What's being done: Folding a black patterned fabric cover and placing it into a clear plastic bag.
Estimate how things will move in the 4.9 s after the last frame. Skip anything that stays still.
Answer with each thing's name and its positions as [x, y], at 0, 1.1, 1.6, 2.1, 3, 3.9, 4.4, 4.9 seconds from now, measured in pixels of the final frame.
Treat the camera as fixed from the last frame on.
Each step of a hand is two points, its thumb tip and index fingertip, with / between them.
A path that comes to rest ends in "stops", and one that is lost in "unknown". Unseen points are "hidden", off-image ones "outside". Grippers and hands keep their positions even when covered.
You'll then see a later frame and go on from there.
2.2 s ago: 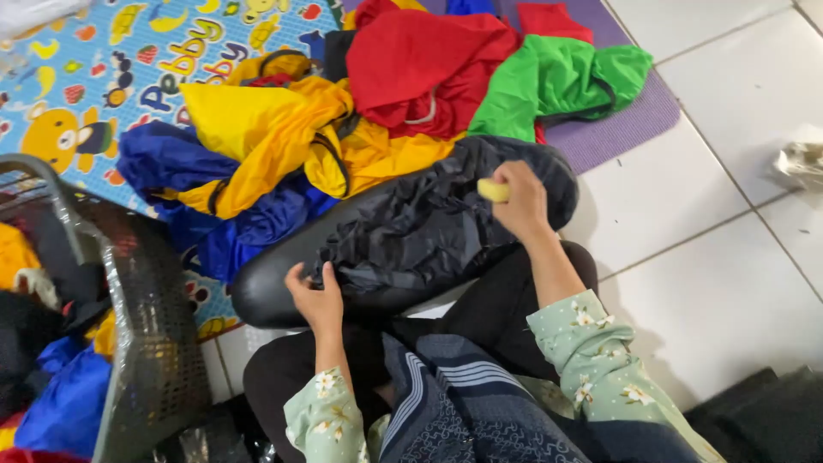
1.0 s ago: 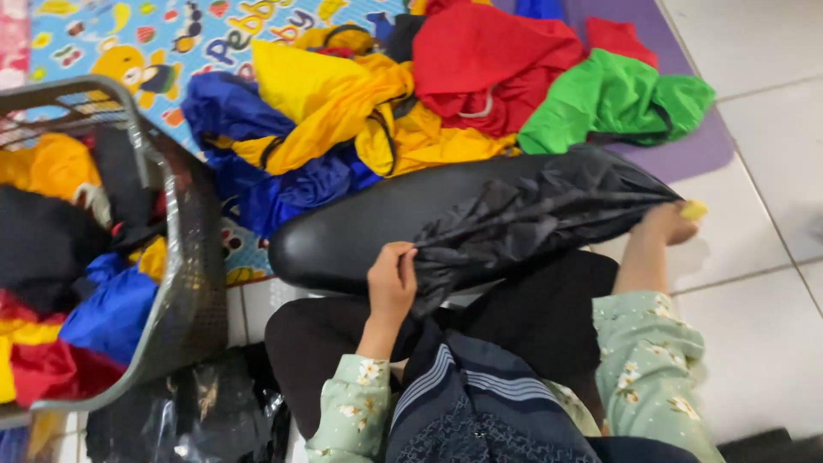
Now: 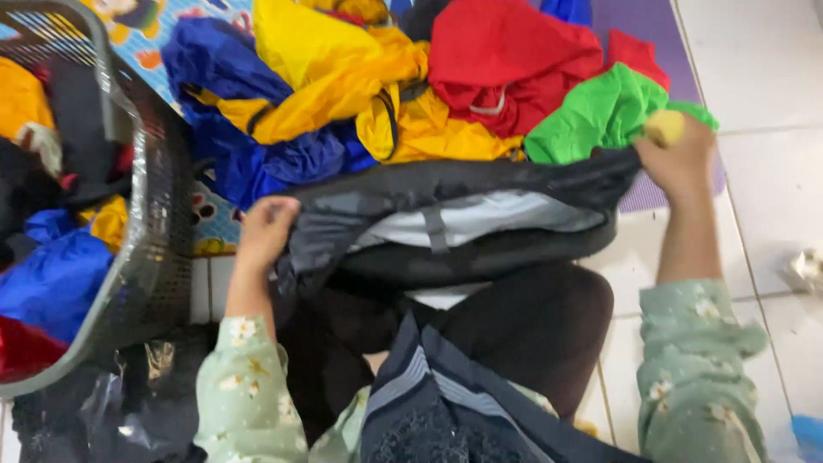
black patterned fabric cover: [450, 206] [501, 127] [428, 118] [436, 199] [428, 203] [441, 208] stops
yellow sponge: [665, 127] hidden [757, 118] [622, 243] [598, 239] [541, 205] [491, 235] [492, 211]
left hand: [294, 205]/[293, 204] [189, 175]/[160, 160] [147, 127]/[173, 144] [303, 255]/[303, 258] [523, 251]/[545, 240] [526, 260]/[528, 252] [522, 262]/[522, 259] [462, 256]/[461, 231]
right hand: [640, 139]/[656, 133] [653, 146]/[700, 121] [747, 90]/[755, 116] [588, 246]/[605, 236] [577, 227]/[586, 215] [538, 218]/[552, 201] [489, 245]/[493, 235] [490, 221]/[500, 209]

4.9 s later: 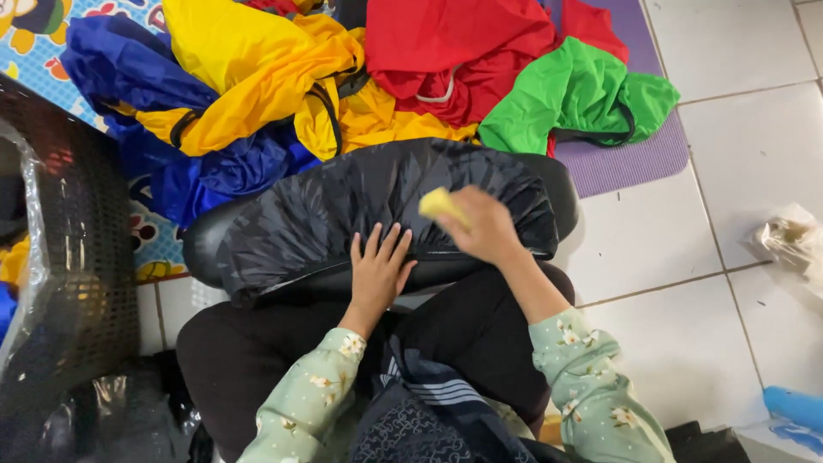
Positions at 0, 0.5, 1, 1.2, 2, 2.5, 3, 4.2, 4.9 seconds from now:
black patterned fabric cover: [386, 208] [387, 214] [384, 220] [388, 220] [385, 219] [376, 224] [360, 215] [388, 205] [375, 217]
yellow sponge: [441, 207] [412, 212] [400, 204] [397, 184] [425, 144] [331, 181] [290, 193] [328, 224] [493, 174]
left hand: [414, 257]/[410, 232] [413, 276]/[418, 248] [414, 278]/[418, 250] [412, 277]/[416, 249] [368, 313]/[357, 264] [370, 311]/[356, 262] [315, 267]/[228, 243] [337, 266]/[294, 242] [357, 270]/[359, 263]
right hand: [439, 218]/[449, 204] [411, 220]/[421, 203] [399, 213]/[413, 200] [400, 193]/[416, 183] [414, 141]/[438, 143] [329, 187]/[346, 184] [288, 197]/[311, 196] [322, 234]/[342, 228] [486, 185]/[497, 191]

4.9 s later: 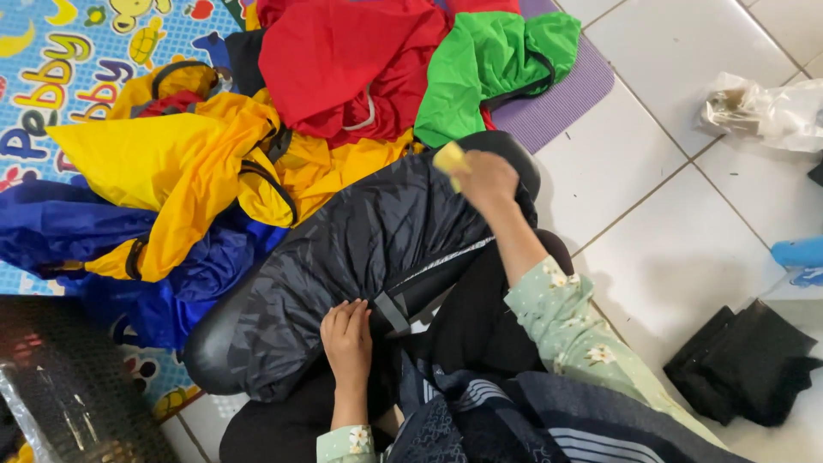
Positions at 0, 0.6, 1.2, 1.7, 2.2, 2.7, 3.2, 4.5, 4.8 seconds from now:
black patterned fabric cover: [360, 251] [358, 244] [367, 250] [369, 262] [188, 344] [339, 277] [324, 270] [354, 257] [353, 253]
yellow sponge: [451, 162] [469, 161] [502, 154] [302, 360] [382, 330] [532, 157] [498, 189] [441, 215] [521, 153]
left hand: [365, 308]/[363, 301] [365, 310]/[362, 299] [269, 359]/[240, 368] [268, 423]/[243, 402] [271, 376]/[234, 394] [294, 343]/[294, 317] [344, 313]/[351, 292] [444, 276]/[425, 243] [443, 279]/[424, 249]
right hand: [449, 175]/[461, 176] [477, 174]/[491, 167] [513, 174]/[519, 162] [312, 374]/[289, 343] [252, 401]/[232, 344] [503, 169]/[517, 157] [480, 211]/[493, 195] [442, 222]/[430, 206] [515, 161]/[534, 138]

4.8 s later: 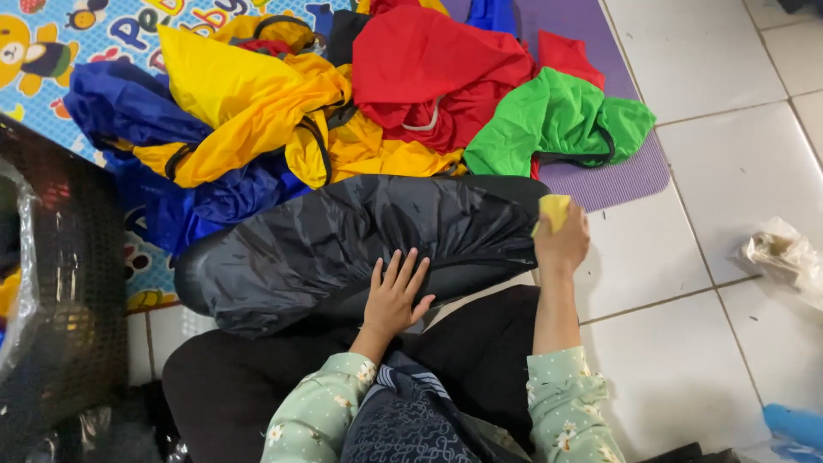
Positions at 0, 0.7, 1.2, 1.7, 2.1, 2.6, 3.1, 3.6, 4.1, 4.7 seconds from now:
black patterned fabric cover: [363, 238] [345, 253] [352, 242] [359, 247] [363, 237] [362, 241] [370, 246] [385, 244] [381, 247] [377, 239]
yellow sponge: [553, 212] [466, 213] [531, 175] [460, 174] [359, 277] [403, 206] [399, 192] [323, 202] [281, 217] [266, 203]
left hand: [434, 295]/[428, 260] [430, 299]/[427, 269] [398, 326]/[390, 287] [398, 306]/[375, 269] [404, 305]/[382, 276] [400, 301]/[377, 267] [368, 299]/[359, 276] [324, 292]/[245, 259] [325, 288]/[241, 261] [324, 286]/[232, 269]
right hand: [545, 217]/[570, 203] [457, 220]/[471, 203] [526, 175]/[541, 171] [456, 177]/[470, 173] [359, 288]/[359, 267] [396, 211]/[410, 203] [393, 197]/[409, 189] [322, 211]/[342, 200] [280, 226]/[301, 218] [262, 209]/[285, 207]

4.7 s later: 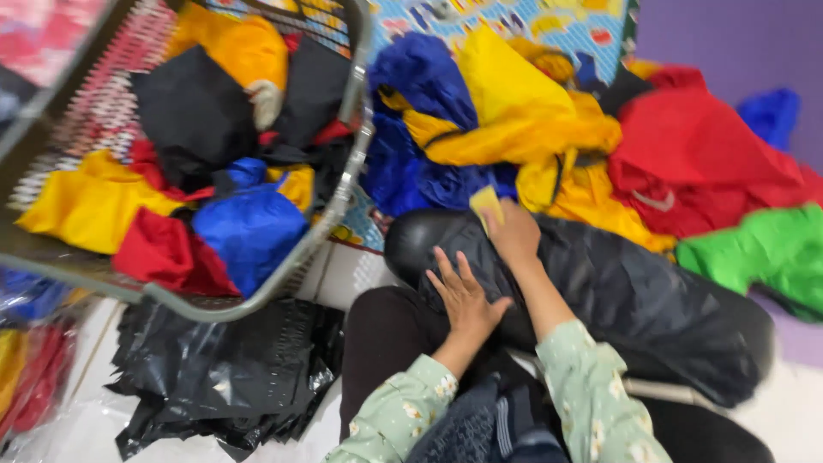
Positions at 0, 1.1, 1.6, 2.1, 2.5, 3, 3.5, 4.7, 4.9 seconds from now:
yellow sponge: [486, 206] [584, 313] [623, 301] [718, 307] [683, 307] [689, 297] [743, 315] [752, 392] [741, 390]
left hand: [506, 304]/[460, 252] [554, 332]/[561, 319] [597, 344]/[598, 328] [593, 324]/[588, 315] [602, 307]/[613, 315] [608, 345]/[620, 320] [615, 352]/[621, 331] [612, 347]/[619, 337] [649, 368]/[672, 349]
right hand: [482, 210]/[499, 216] [579, 319]/[590, 314] [617, 308]/[632, 300] [711, 309]/[722, 322] [680, 313]/[686, 319] [681, 304]/[693, 312] [734, 318]/[746, 330] [755, 385]/[744, 388] [737, 391]/[732, 398]

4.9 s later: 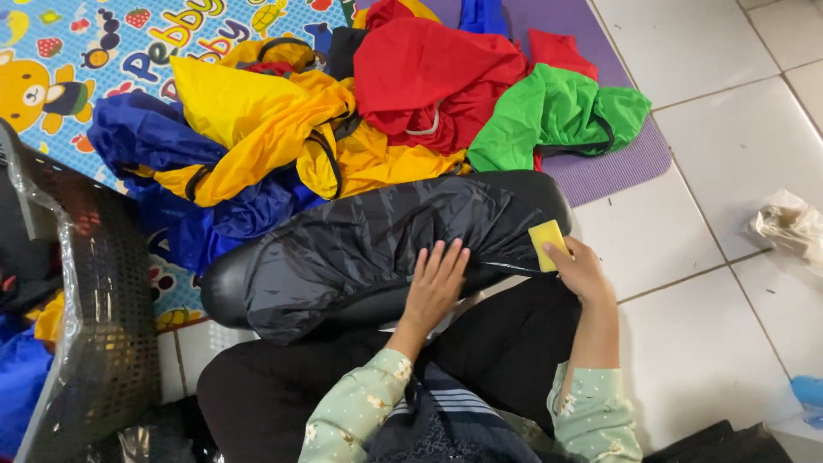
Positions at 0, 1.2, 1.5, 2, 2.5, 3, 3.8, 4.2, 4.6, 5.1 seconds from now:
black patterned fabric cover: [392, 242] [374, 244] [378, 241] [405, 232] [409, 226] [407, 224] [407, 228] [407, 231] [397, 233] [380, 239]
yellow sponge: [549, 244] [421, 238] [421, 241] [427, 235] [363, 277] [348, 260] [500, 178] [523, 207] [455, 236] [418, 227]
left hand: [461, 276]/[469, 250] [285, 314]/[278, 320] [295, 270]/[253, 289] [437, 264]/[415, 242] [426, 256]/[417, 250] [428, 261]/[426, 255] [428, 261]/[417, 241] [431, 265]/[440, 247] [466, 286]/[445, 261] [443, 282]/[441, 277]
right hand: [544, 248]/[550, 253] [423, 248]/[437, 232] [410, 266]/[435, 233] [428, 235]/[441, 231] [368, 279]/[375, 267] [345, 262]/[353, 255] [498, 184]/[511, 187] [514, 215]/[522, 221] [453, 240]/[465, 238] [415, 227]/[411, 221]

